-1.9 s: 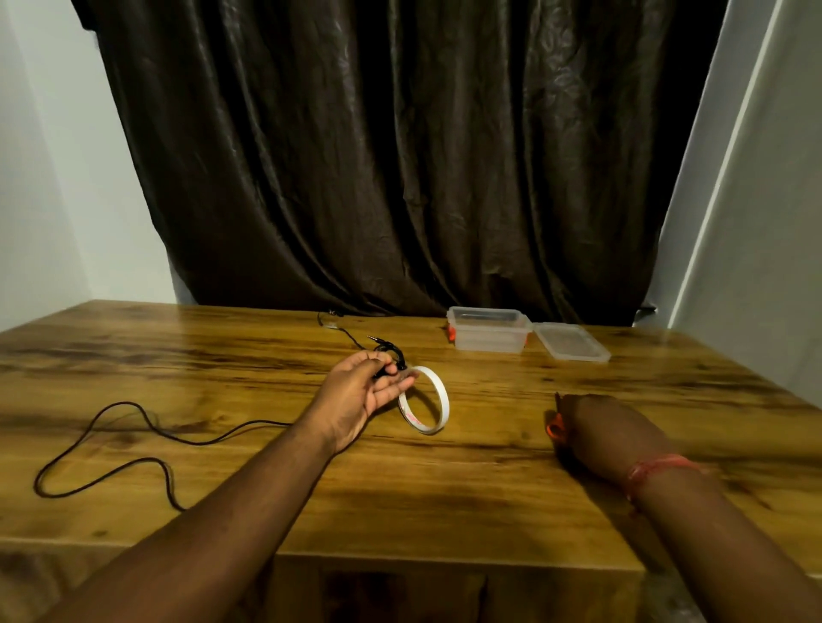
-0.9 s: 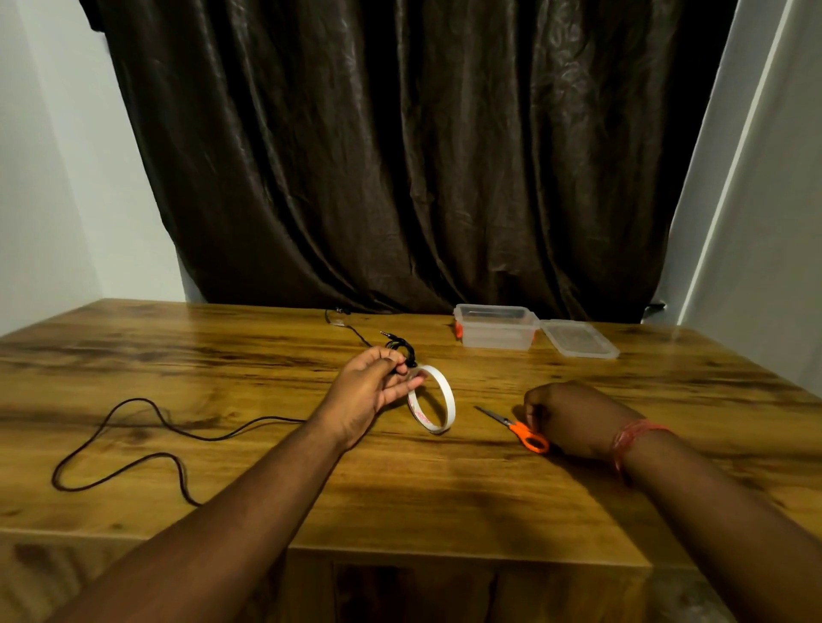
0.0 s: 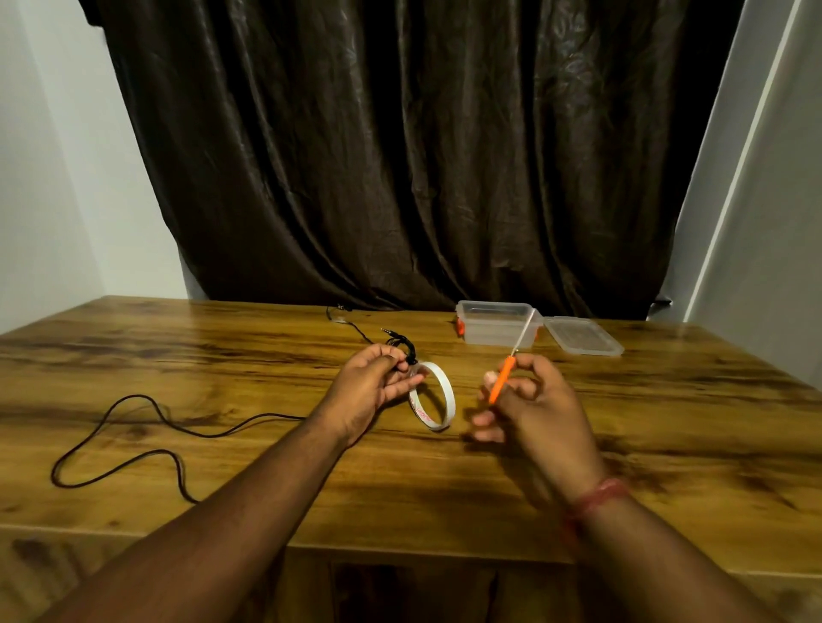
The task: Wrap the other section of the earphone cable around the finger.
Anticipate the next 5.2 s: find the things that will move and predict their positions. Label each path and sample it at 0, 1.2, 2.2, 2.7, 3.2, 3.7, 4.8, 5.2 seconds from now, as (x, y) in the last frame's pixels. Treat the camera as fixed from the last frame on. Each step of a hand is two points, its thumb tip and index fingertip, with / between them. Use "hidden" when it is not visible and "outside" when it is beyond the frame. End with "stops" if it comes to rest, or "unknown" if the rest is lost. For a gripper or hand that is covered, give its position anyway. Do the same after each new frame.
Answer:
orange-handled scissors: (510, 364) (428, 379) (454, 407) (579, 423) stops
white tape roll: (432, 396) (437, 366) (427, 377) (435, 383) (436, 387) (441, 399) (510, 409) (517, 407)
coiled black cable bundle: (402, 349) (393, 341) (386, 343) (392, 344) (394, 346) (406, 349) (407, 355) (410, 371)
left hand: (394, 356)/(406, 358) (388, 350)/(398, 348) (383, 352)/(392, 348) (388, 354)/(398, 353) (392, 353)/(401, 353) (398, 358)/(408, 359) (397, 359)/(410, 363) (402, 364)/(410, 366)
right hand: (478, 380)/(482, 365) (430, 372)/(393, 404) (456, 437)/(459, 421) (567, 413)/(586, 409) (504, 367)/(518, 373) (424, 367)/(416, 389) (491, 416)/(500, 409) (422, 346)/(421, 344)

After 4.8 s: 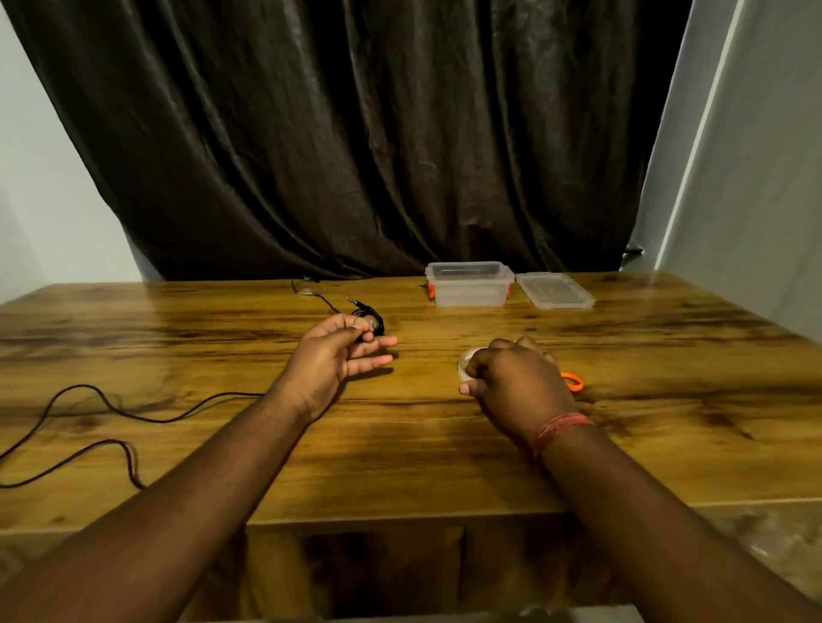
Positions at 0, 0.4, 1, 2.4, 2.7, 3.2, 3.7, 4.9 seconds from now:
white tape roll: (473, 367) (495, 358) stops
coiled black cable bundle: (369, 321) (373, 337) (375, 319) (388, 338) (390, 346) (391, 348) (379, 339) (385, 356)
left hand: (359, 326)/(372, 329) (365, 331)/(372, 333) (378, 328)/(388, 337) (372, 331)/(381, 347) (370, 330)/(376, 347) (369, 327)/(376, 336) (357, 320)/(365, 323) (374, 336)/(387, 338)
right hand: (459, 376)/(469, 369) (383, 310)/(383, 309) (376, 332)/(377, 321) (385, 316)/(390, 320) (387, 319)/(391, 322) (389, 320)/(392, 319) (383, 322)/(388, 322) (389, 338)/(391, 336)

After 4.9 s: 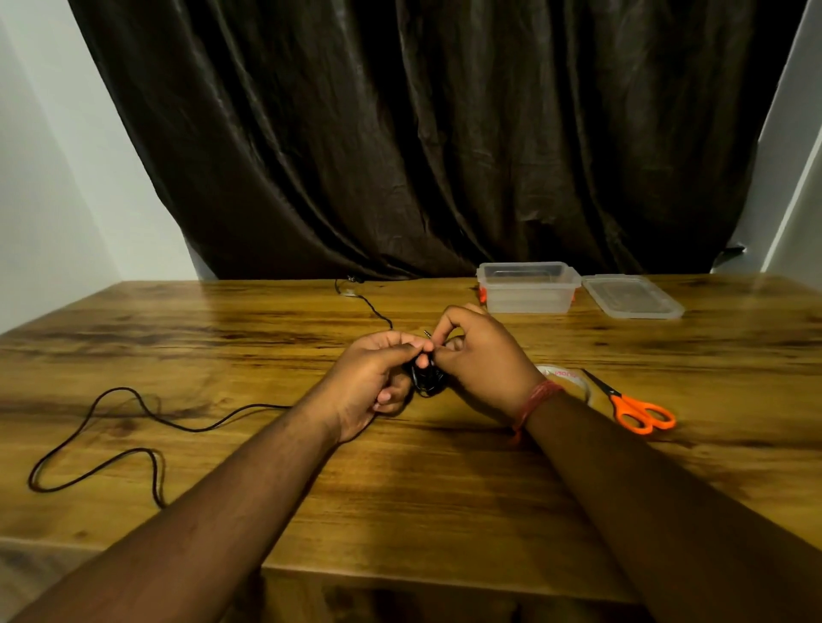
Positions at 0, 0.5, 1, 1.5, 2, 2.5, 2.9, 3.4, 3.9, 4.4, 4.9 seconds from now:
left hand: (415, 348)/(430, 351) (411, 344)/(423, 340) (403, 344)/(417, 335) (410, 343)/(423, 337) (414, 342)/(425, 343) (419, 339)/(424, 341) (417, 343)/(417, 346) (411, 341)/(409, 338) (412, 335)/(411, 339) (412, 336)/(413, 339) (424, 344)/(422, 349)
right hand: (432, 351)/(435, 349) (421, 350)/(425, 347) (427, 328)/(433, 327) (416, 343)/(424, 341) (423, 352)/(424, 351) (430, 345)/(431, 344) (423, 350)/(427, 347) (428, 341)/(431, 341) (421, 340)/(428, 339) (445, 322)/(442, 322) (446, 338)/(430, 341)

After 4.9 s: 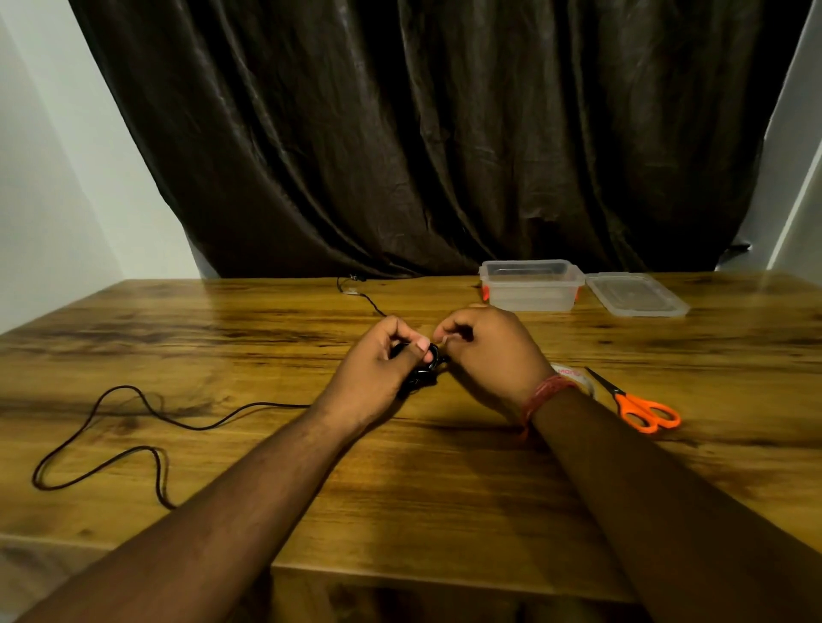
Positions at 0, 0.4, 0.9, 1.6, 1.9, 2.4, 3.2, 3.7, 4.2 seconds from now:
left hand: (428, 343)/(426, 347) (430, 345)/(429, 349) (425, 341)/(424, 346) (426, 342)/(426, 347) (423, 340)/(422, 347) (417, 335)/(418, 342) (416, 334)/(410, 339) (424, 339)/(421, 343) (430, 341)/(431, 341)
right hand: (449, 337)/(433, 339) (438, 345)/(429, 351) (435, 347)/(427, 349) (441, 341)/(430, 348) (437, 339)/(425, 346) (426, 343)/(419, 342) (437, 333)/(427, 333) (425, 349)/(430, 342) (427, 355)/(435, 348)

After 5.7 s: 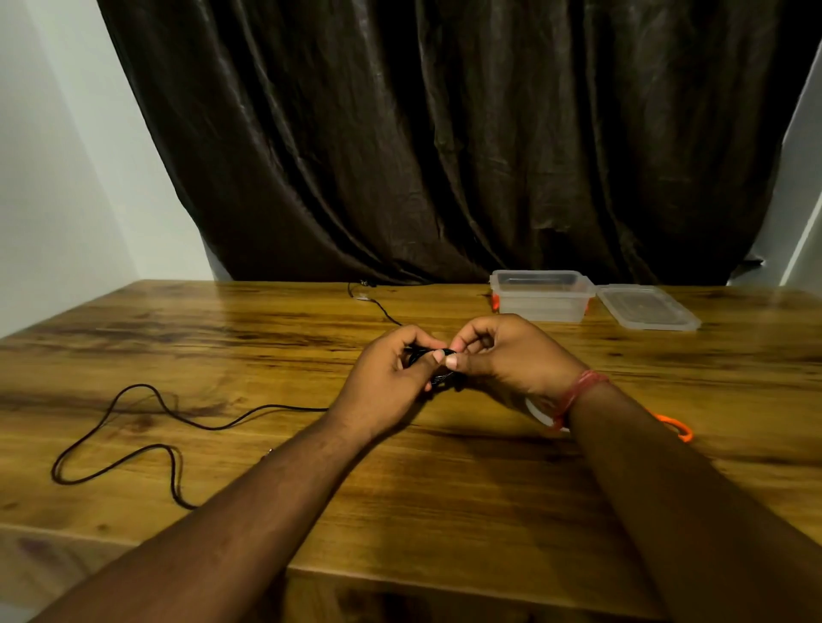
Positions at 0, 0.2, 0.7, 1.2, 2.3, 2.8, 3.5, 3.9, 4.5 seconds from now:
coiled black cable bundle: (441, 370) (441, 368) (443, 371) (445, 360) (456, 376) (463, 381) (443, 375) (453, 381) (469, 391)
left hand: (441, 354)/(448, 352) (439, 353)/(446, 350) (435, 353)/(441, 343) (427, 348)/(428, 332) (435, 371)/(446, 366) (438, 373)/(448, 361) (427, 382)/(432, 372) (396, 428)/(402, 401) (287, 452)/(282, 456)
right hand: (448, 363)/(453, 357) (452, 361)/(457, 357) (449, 350)/(451, 339) (451, 351)/(448, 343) (477, 362)/(478, 363) (503, 344)/(489, 349) (461, 369)/(449, 362) (423, 408)/(412, 398) (344, 450)/(344, 452)

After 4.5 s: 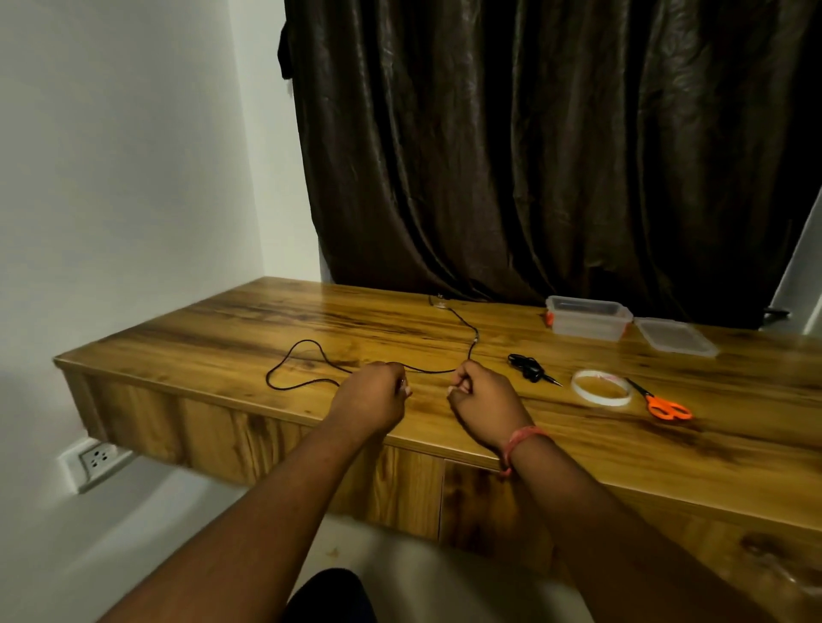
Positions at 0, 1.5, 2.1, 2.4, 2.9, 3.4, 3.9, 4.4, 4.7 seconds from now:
long black earphone cable: (349, 372) (420, 362) (404, 360) (402, 360) (416, 359) (426, 359) (503, 407) (490, 416) (484, 415)
left hand: (412, 385)/(407, 389) (499, 360)/(514, 367) (476, 316)/(487, 312) (474, 318)/(488, 317) (503, 334)/(516, 340) (511, 344)/(525, 354) (503, 330)/(522, 324) (484, 315)/(494, 305) (489, 324)/(503, 317)
right hand: (450, 387)/(451, 387) (511, 358)/(498, 355) (492, 354)/(490, 357) (488, 365)/(487, 364) (525, 329)/(520, 332) (528, 325)/(524, 326) (511, 345)/(498, 345) (501, 351)/(489, 353) (495, 354)/(490, 367)

